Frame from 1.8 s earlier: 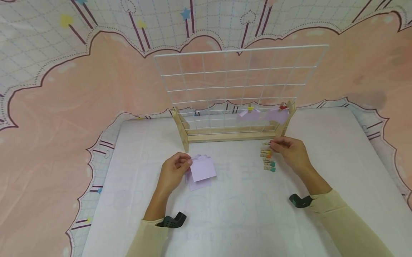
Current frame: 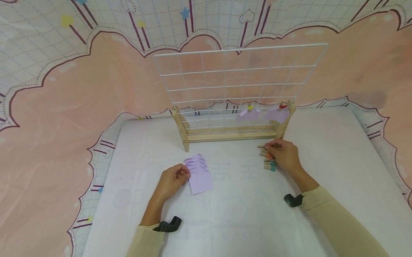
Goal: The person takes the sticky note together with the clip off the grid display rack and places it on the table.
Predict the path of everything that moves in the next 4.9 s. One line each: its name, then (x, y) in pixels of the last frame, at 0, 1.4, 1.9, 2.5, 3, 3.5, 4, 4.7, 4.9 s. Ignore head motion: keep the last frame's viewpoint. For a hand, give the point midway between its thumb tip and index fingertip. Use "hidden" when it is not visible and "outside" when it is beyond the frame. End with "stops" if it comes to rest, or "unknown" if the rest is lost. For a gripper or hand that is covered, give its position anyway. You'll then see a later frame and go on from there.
left hand: (185, 175) (184, 173) (183, 172) (183, 171) (185, 168) (191, 163) (197, 153) (210, 138) (213, 135)
right hand: (261, 147) (265, 148) (266, 147) (266, 147) (267, 146) (267, 143) (263, 139) (259, 128) (256, 124)

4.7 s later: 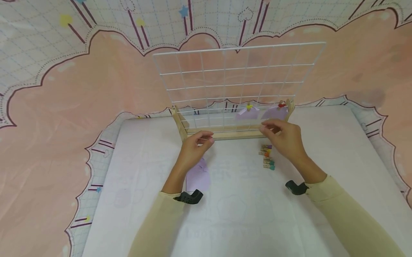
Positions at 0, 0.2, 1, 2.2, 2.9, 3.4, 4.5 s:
purple sticky note: (247, 114) (247, 114) (247, 114) (245, 115) (244, 117) (243, 122) (232, 127)
wooden clip with yellow decoration: (249, 107) (249, 107) (249, 107) (247, 106) (246, 106) (248, 107) (252, 120)
left hand: (209, 137) (212, 134) (227, 121) (234, 118) (234, 118) (229, 122) (217, 129)
right hand: (258, 127) (256, 123) (244, 108) (243, 105) (243, 106) (246, 104) (249, 118)

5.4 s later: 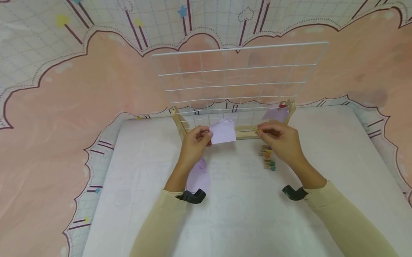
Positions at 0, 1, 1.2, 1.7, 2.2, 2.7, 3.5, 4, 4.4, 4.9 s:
purple sticky note: (223, 132) (214, 145) (213, 148) (210, 152) (215, 156) (218, 156) stops
wooden clip with yellow decoration: (257, 131) (266, 145) (266, 147) (268, 155) (269, 164) (269, 168) (269, 172) stops
left hand: (208, 133) (200, 145) (199, 148) (196, 152) (201, 156) (204, 156) stops
right hand: (254, 132) (264, 145) (265, 149) (267, 159) (268, 165) (270, 169) (270, 172) stops

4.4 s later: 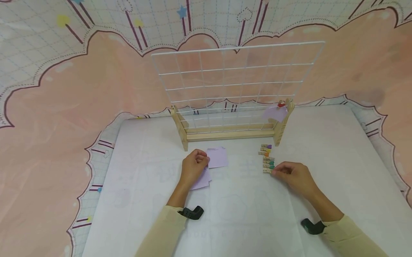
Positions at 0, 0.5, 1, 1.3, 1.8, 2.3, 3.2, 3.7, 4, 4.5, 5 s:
left hand: (204, 157) (204, 158) (204, 158) (204, 158) (204, 158) (203, 157) (202, 154) (201, 153) (201, 152) (200, 149) (203, 146)
right hand: (268, 172) (268, 173) (267, 173) (267, 172) (268, 171) (269, 171) (270, 169) (271, 169) (272, 168) (273, 161) (278, 147)

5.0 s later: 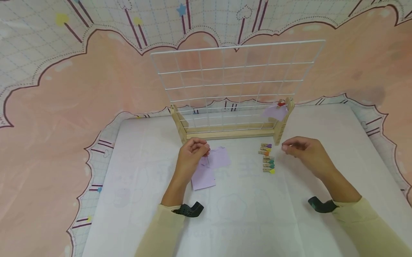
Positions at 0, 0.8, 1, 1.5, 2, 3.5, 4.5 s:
left hand: (203, 145) (227, 136) (233, 133) (244, 127) (252, 119) (263, 115) (257, 119)
right hand: (278, 146) (281, 118) (280, 112) (277, 103) stops

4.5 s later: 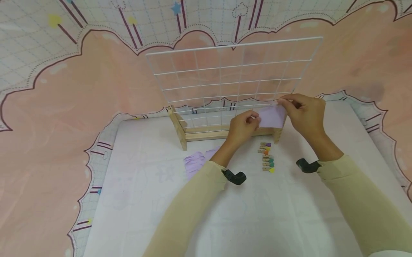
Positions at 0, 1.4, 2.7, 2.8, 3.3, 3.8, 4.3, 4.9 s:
purple sticky note: (271, 117) (236, 131) (217, 142) (217, 144) (216, 153) (217, 157) stops
wooden clip with red decoration: (278, 101) (278, 124) (277, 143) (276, 144) (276, 150) (273, 158) (271, 165) (270, 170)
left hand: (255, 118) (221, 131) (202, 144) (202, 146) (201, 154) (202, 159) stops
right hand: (275, 99) (278, 122) (276, 143) (276, 146) (277, 152) (274, 160) (271, 165) (270, 171)

